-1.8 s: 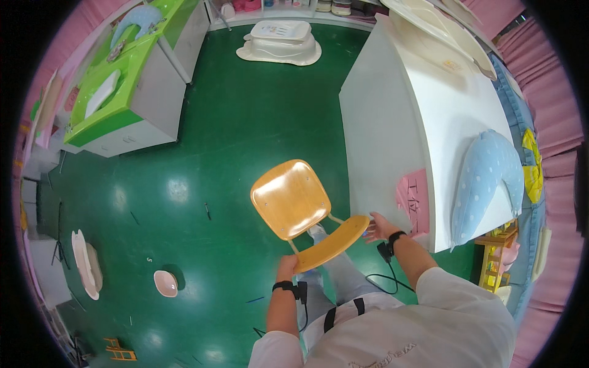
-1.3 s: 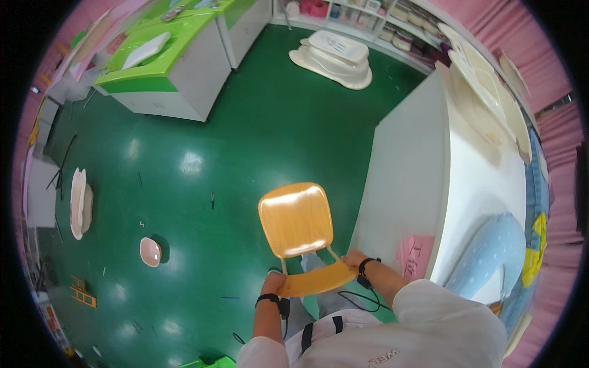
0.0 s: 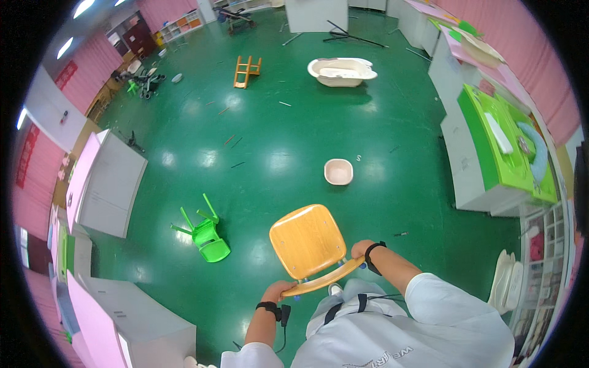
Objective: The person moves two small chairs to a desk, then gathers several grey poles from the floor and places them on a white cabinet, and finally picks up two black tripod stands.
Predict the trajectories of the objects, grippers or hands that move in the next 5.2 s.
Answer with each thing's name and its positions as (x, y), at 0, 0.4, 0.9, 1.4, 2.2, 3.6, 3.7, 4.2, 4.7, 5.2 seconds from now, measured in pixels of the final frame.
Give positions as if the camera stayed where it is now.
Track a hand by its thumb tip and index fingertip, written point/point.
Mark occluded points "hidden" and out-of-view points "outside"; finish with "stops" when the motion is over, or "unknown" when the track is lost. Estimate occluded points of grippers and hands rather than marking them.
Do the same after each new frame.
wooden school chair: (310, 248) (263, 203) (203, 155) (165, 125) (138, 105) (114, 95) (114, 96) (109, 96) (105, 96) (102, 97)
left hand: (298, 284)/(294, 293) (259, 236)/(259, 248) (201, 184)/(202, 191) (161, 146)/(161, 149) (134, 113)/(133, 115) (111, 101)/(111, 102) (111, 101)/(110, 102) (106, 102)/(105, 102) (104, 102)/(103, 102) (101, 101)/(100, 102)
right hand: (358, 260)/(358, 260) (307, 200)/(309, 201) (231, 145)/(235, 143) (185, 111)/(187, 112) (151, 95)/(153, 96) (122, 88)/(123, 88) (121, 88)/(122, 88) (114, 90)/(114, 88) (110, 89)/(111, 88) (107, 91)/(107, 90)

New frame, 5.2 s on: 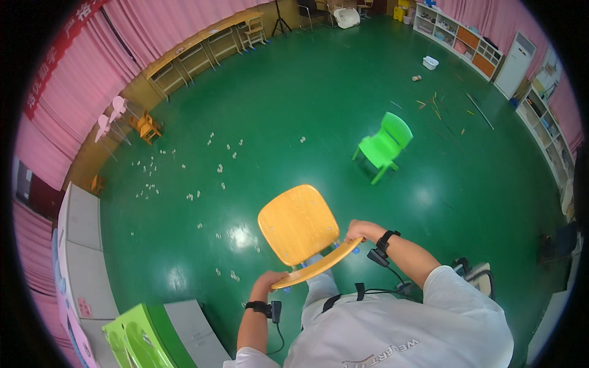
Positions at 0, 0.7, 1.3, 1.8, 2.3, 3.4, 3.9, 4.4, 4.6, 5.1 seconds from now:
wooden school chair: (302, 234) (252, 111) (234, 69) (227, 53) (220, 45) (219, 42) (221, 44) (222, 38) stops
left hand: (287, 272)/(285, 283) (242, 143)/(237, 150) (227, 92)/(224, 95) (220, 69)/(219, 73) (215, 58)/(214, 61) (217, 48)/(215, 50) (215, 52)/(217, 54) (210, 48)/(216, 48) stops
right hand: (347, 241)/(355, 241) (283, 115)/(288, 113) (254, 69)/(257, 68) (243, 52)/(246, 51) (234, 43)/(236, 43) (232, 40)/(233, 41) (233, 40)/(234, 41) (233, 33)/(230, 37) stops

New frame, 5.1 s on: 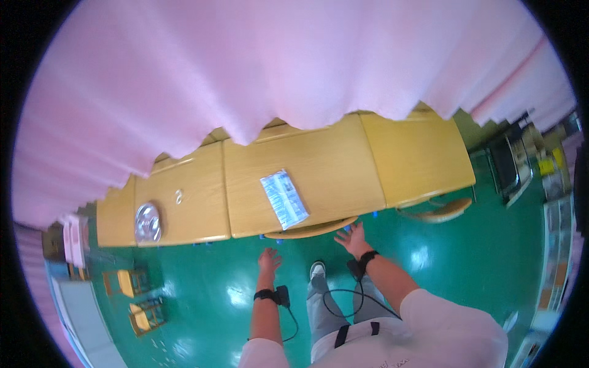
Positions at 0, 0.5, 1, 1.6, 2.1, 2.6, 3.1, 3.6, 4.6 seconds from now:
left hand: (267, 250)/(272, 250) outside outside outside outside unknown
right hand: (359, 222)/(346, 222) (307, 289)/(308, 291) outside outside outside unknown

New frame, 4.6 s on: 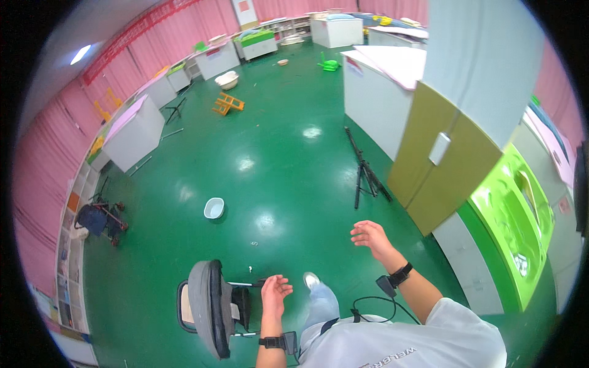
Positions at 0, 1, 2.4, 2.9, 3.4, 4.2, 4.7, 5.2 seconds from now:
left hand: (275, 278)/(281, 278) (196, 154)/(199, 154) (156, 131)/(158, 131) (151, 125)/(152, 126) (149, 135)/(150, 135) (151, 156)/(153, 158) (153, 166)/(154, 168) (158, 169)/(158, 170)
right hand: (363, 226)/(358, 227) (259, 104)/(257, 106) (187, 94)/(187, 95) (174, 98)/(174, 100) (170, 110)/(171, 111) (174, 135)/(176, 134) (177, 138)/(178, 137) (179, 135)/(180, 135)

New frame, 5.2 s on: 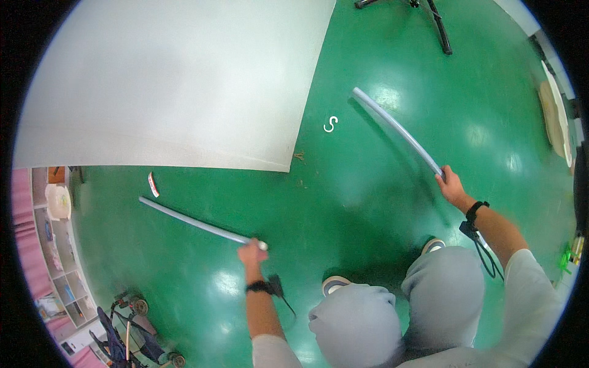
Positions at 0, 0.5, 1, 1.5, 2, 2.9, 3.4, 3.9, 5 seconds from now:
grey pole: (431, 163) (436, 167) (482, 190) hidden hidden hidden hidden hidden hidden
grey pole: (198, 224) (232, 226) (228, 291) outside hidden hidden hidden hidden hidden
left hand: (265, 236)/(267, 244) (257, 231)/(259, 238) (245, 315)/(248, 329) outside unknown
right hand: (444, 176)/(448, 173) (442, 181)/(447, 178) (491, 218)/(492, 217) unknown

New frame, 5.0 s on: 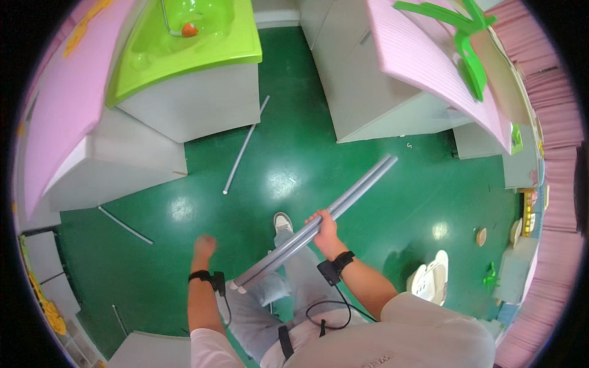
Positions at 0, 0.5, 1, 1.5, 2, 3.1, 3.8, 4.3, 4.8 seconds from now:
grey pole: (324, 222) (297, 184) (282, 172) (281, 177) (240, 215) (157, 262) (181, 251) (175, 250) (149, 281)
grey pole: (319, 217) (293, 182) (277, 171) (275, 180) (232, 214) (155, 259) (181, 248) (176, 246) (149, 271)
grey pole: (244, 145) (244, 145) (238, 148) (243, 161) (222, 194) (146, 263) (188, 258) (170, 259) (118, 270)
grey pole: (123, 225) (123, 225) (123, 225) (123, 225) (123, 225) (123, 225) (124, 221) (122, 227) (77, 233)
left hand: (212, 239)/(209, 242) (229, 197)/(221, 194) (227, 182)/(225, 181) (220, 224)/(221, 225) (208, 277)/(212, 272) (134, 305)/(144, 312) (142, 233)/(142, 230) (144, 238)/(143, 234) (85, 226)/(88, 225)
right hand: (319, 211)/(320, 213) (294, 177)/(295, 177) (276, 164)/(277, 166) (275, 173)/(276, 173) (234, 202)/(231, 201) (152, 255)/(155, 253) (179, 246)/(183, 243) (173, 243)/(179, 241) (136, 267)/(147, 265)

